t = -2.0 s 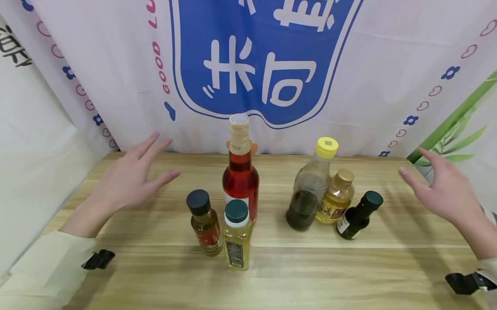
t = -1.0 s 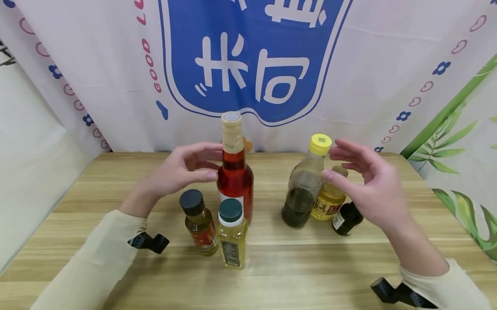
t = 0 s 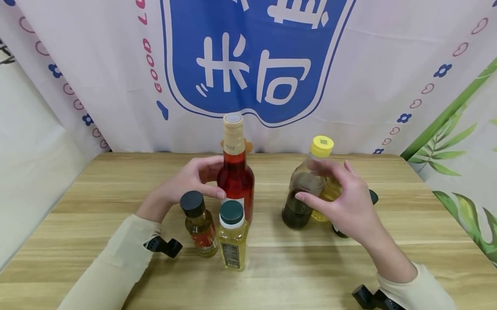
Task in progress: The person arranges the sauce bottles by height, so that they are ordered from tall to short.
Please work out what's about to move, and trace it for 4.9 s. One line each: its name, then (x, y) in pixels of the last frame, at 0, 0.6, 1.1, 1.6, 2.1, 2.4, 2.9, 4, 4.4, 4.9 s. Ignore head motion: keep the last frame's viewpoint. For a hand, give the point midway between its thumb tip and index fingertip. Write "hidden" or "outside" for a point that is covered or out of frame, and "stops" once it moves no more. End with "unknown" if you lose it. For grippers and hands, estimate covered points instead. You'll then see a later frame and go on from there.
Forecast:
tall red vinegar bottle: (235, 173) (236, 172) (236, 173) (237, 172) (232, 167) (229, 166) (214, 150) (171, 124) stops
left hand: (227, 178) (228, 179) (229, 180) (230, 180) (228, 174) (224, 174) (209, 149) (163, 118) stops

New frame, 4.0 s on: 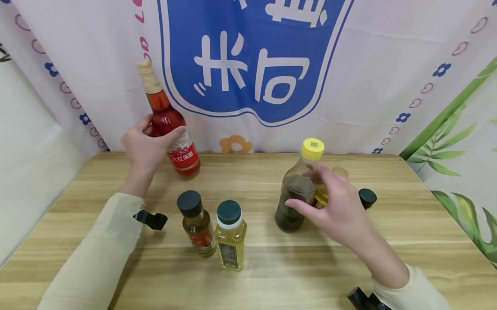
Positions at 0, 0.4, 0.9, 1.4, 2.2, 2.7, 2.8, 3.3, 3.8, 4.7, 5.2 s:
left hand: (161, 117) (158, 118) (161, 118) (159, 121) (159, 121) (159, 121) (159, 122) (159, 122) (144, 124) (184, 210) (191, 217)

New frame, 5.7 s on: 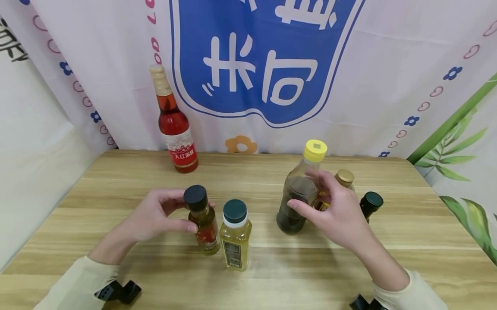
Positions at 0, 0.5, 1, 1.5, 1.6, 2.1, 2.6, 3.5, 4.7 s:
soy sauce bottle with yellow cap: (301, 188) (301, 188) (301, 189) (300, 189) (301, 189) (289, 163) (258, 146) (228, 136) (218, 133)
right hand: (291, 187) (291, 188) (290, 187) (291, 187) (291, 186) (279, 164) (249, 143) (219, 129) (210, 126)

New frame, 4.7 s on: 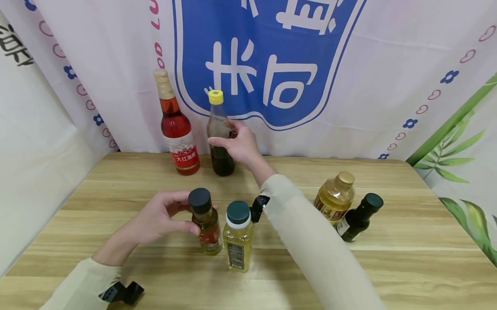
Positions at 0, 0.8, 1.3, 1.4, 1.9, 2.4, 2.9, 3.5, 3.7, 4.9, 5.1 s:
right hand: (212, 128) (211, 128) (211, 129) (211, 130) (211, 129) (212, 128) (228, 118) (238, 159) (235, 175) (231, 237) (232, 239)

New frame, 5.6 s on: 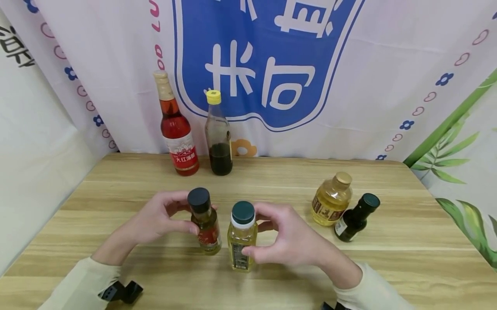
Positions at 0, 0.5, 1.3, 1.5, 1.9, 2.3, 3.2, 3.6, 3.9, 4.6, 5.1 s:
square oil bottle with green cap: (242, 237) (243, 237) (243, 237) (243, 237) (244, 236) (244, 235) (252, 209) (254, 171) (252, 152) (249, 146) (245, 143)
right hand: (234, 237) (235, 238) (236, 237) (237, 238) (237, 237) (237, 236) (243, 206) (248, 164) (245, 147) (242, 137) (238, 136)

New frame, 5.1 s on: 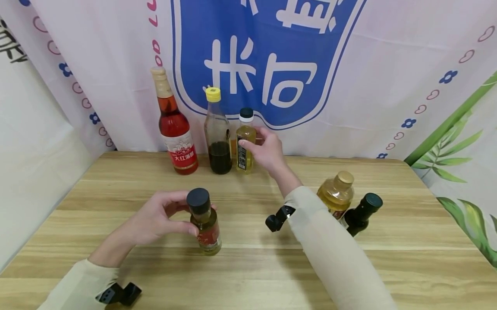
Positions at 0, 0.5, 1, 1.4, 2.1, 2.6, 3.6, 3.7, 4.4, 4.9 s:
right hand: (238, 134) (238, 133) (238, 132) (238, 132) (238, 132) (239, 134) (291, 117) (301, 121) (337, 160) (332, 183)

